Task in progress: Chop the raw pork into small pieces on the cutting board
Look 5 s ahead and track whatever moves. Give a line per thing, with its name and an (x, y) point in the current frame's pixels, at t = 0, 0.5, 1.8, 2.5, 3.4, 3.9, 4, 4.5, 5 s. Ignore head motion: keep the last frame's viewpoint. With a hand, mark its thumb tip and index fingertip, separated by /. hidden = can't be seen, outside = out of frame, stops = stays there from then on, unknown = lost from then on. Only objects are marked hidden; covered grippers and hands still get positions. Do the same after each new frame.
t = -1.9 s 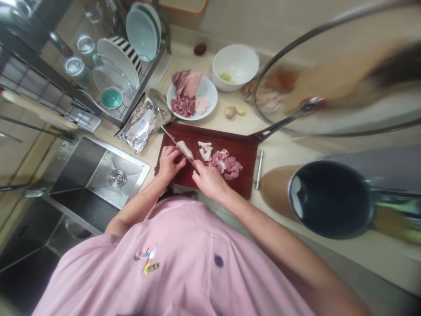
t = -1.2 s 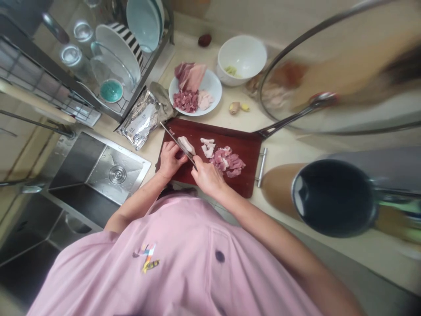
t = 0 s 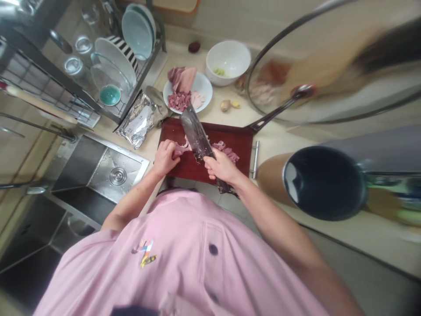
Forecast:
steel cleaver: (197, 136) (192, 145) (211, 159) (200, 168) (199, 166) (196, 165) (187, 157) (199, 167) (190, 160)
lean pork chunk: (178, 152) (170, 149) (170, 129) stops
pale slab of pork fat: (186, 145) (180, 145) (189, 158) (191, 157) (190, 158) (190, 159) (186, 154) (191, 160) (190, 159)
left hand: (176, 157)/(178, 151) (170, 152)/(170, 146) (180, 166)/(191, 157) (192, 163)/(192, 161) stops
right hand: (202, 157)/(201, 155) (205, 171)/(202, 168) (220, 186)/(217, 184) (219, 193)/(215, 185) (221, 195)/(216, 185) (211, 184)/(207, 177) (209, 181)/(205, 174) (219, 191)/(214, 183) (211, 183)/(208, 176)

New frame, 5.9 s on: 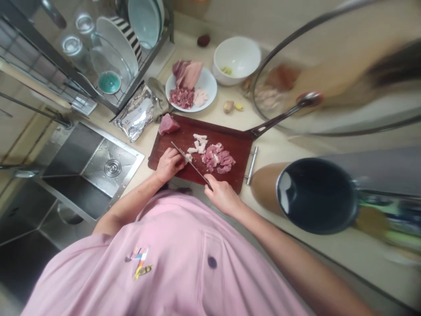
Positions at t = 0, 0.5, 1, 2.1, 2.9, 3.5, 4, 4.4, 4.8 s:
steel cleaver: (190, 162) (191, 161) (181, 154) (189, 162) (188, 159) (182, 155) (193, 152) (191, 167) (183, 159)
right hand: (203, 183)/(200, 177) (210, 189)/(206, 180) (200, 180)/(197, 173) (203, 185)/(200, 178) (206, 187)/(202, 178) (197, 178)/(193, 174) (207, 179)/(204, 171) (209, 191)/(204, 184) (200, 180)/(196, 174)

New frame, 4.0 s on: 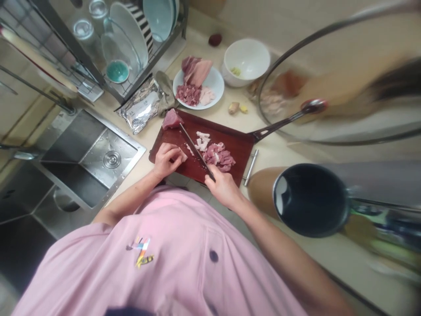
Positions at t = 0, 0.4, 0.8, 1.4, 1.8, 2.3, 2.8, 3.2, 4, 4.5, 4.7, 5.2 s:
steel cleaver: (195, 148) (192, 163) (185, 155) (194, 149) (189, 159) (179, 149) (189, 161) (181, 150) (190, 162) (184, 153) (184, 144) (193, 150)
left hand: (181, 156)/(181, 154) (182, 158)/(182, 157) (182, 157)/(181, 155) (181, 158)/(181, 157) (184, 159)/(183, 158) (184, 158)/(182, 158) (183, 158)/(182, 158) (181, 157)/(180, 158) (182, 159)/(180, 160) (181, 157)/(179, 158) (178, 156)/(178, 157) (168, 153)/(176, 152)
right hand: (207, 175)/(204, 168) (207, 187)/(203, 181) (199, 176)/(196, 170) (206, 176)/(203, 169) (203, 182)/(200, 176) (198, 174)/(195, 170) (206, 187)/(202, 180) (194, 173)/(191, 167) (208, 187)/(203, 177) (198, 174)/(193, 165) (196, 167)/(191, 161) (205, 176)/(201, 167)

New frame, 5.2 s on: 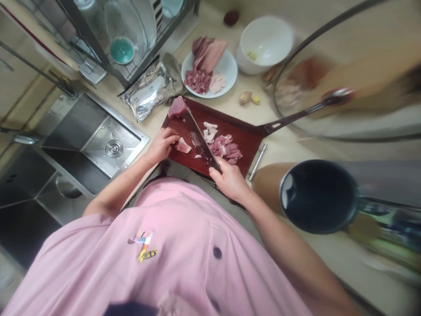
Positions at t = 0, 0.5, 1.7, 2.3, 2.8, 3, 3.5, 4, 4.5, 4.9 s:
steel cleaver: (199, 140) (200, 144) (197, 144) (193, 153) (182, 140) (186, 145) (190, 151) (184, 140) (186, 142) (189, 146)
left hand: (173, 143)/(181, 142) (179, 145)/(183, 143) (182, 145)/(183, 144) stops
right hand: (211, 168)/(206, 158) (213, 171)/(209, 161) (207, 172)/(203, 162) (208, 178)/(205, 170) (198, 165)/(195, 158) (199, 165)/(195, 157) (209, 178)/(205, 170) (199, 165)/(194, 158) (201, 165)/(197, 157) (207, 172)/(203, 162)

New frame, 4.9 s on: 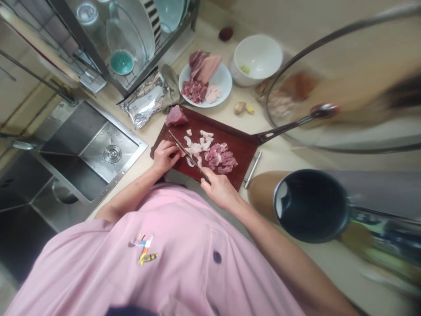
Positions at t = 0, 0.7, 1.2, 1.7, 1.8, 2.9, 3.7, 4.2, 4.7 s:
steel cleaver: (186, 153) (183, 147) (184, 151) (175, 140) (172, 138) (186, 150) (183, 152) (170, 136) hidden
pale slab of pork fat: (182, 153) (183, 153) (181, 152) (181, 152) (181, 153) (173, 149) stops
left hand: (180, 152)/(180, 151) (181, 151)/(181, 151) (180, 153)/(180, 152) (179, 151)/(179, 152) (179, 151)/(178, 151) (173, 146)/(172, 145) (176, 148)/(174, 149) (175, 146)/(171, 147) (171, 146)/(172, 145)
right hand: (203, 179)/(199, 169) (197, 170)/(192, 163) (202, 177)/(198, 168) (190, 162)/(186, 155) (191, 163)/(186, 156) (195, 175)/(191, 168) (194, 179)/(190, 173) (185, 165)/(181, 160) unknown

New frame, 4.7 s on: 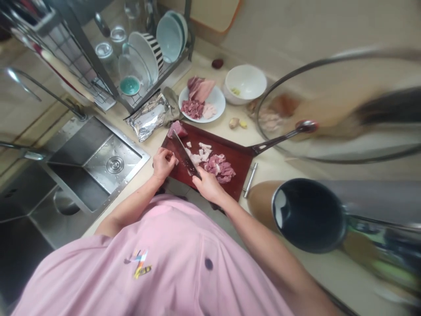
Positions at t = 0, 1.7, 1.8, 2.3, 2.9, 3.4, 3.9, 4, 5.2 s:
steel cleaver: hidden (180, 151) (183, 155) (181, 157) (172, 142) (174, 144) (186, 156) (190, 151) (183, 159)

